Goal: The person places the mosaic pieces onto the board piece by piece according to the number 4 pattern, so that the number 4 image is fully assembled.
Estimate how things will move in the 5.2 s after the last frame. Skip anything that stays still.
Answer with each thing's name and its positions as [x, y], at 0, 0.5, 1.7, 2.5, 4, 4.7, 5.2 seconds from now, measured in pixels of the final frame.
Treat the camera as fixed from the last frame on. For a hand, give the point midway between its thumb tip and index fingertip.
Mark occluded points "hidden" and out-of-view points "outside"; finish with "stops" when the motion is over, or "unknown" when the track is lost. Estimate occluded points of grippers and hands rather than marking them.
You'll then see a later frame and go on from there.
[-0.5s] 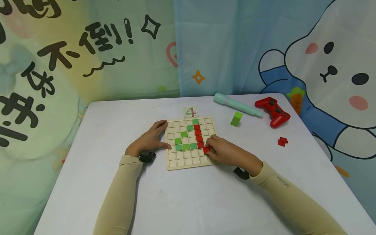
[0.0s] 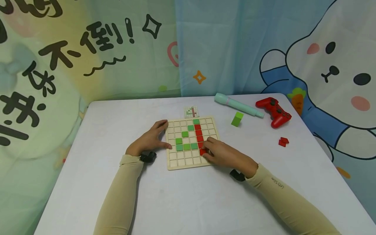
red square mosaic tile: [284, 140] [284, 140] [284, 140] [285, 139] [288, 139] [232, 146] [207, 159]
right hand: [208, 153] [206, 154] [287, 129] [288, 136] [291, 139] [238, 148] [213, 159]

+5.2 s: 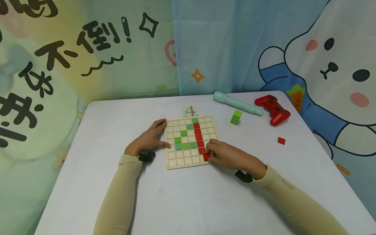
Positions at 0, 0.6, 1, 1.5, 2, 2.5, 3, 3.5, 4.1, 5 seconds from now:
red square mosaic tile: [281, 140] [281, 140] [281, 140] [281, 140] [281, 140] [282, 140] [282, 140] [272, 138] [228, 133] [208, 143]
right hand: [211, 158] [208, 159] [208, 159] [244, 136] [284, 131] [283, 138] [285, 141] [275, 138] [233, 134] [212, 144]

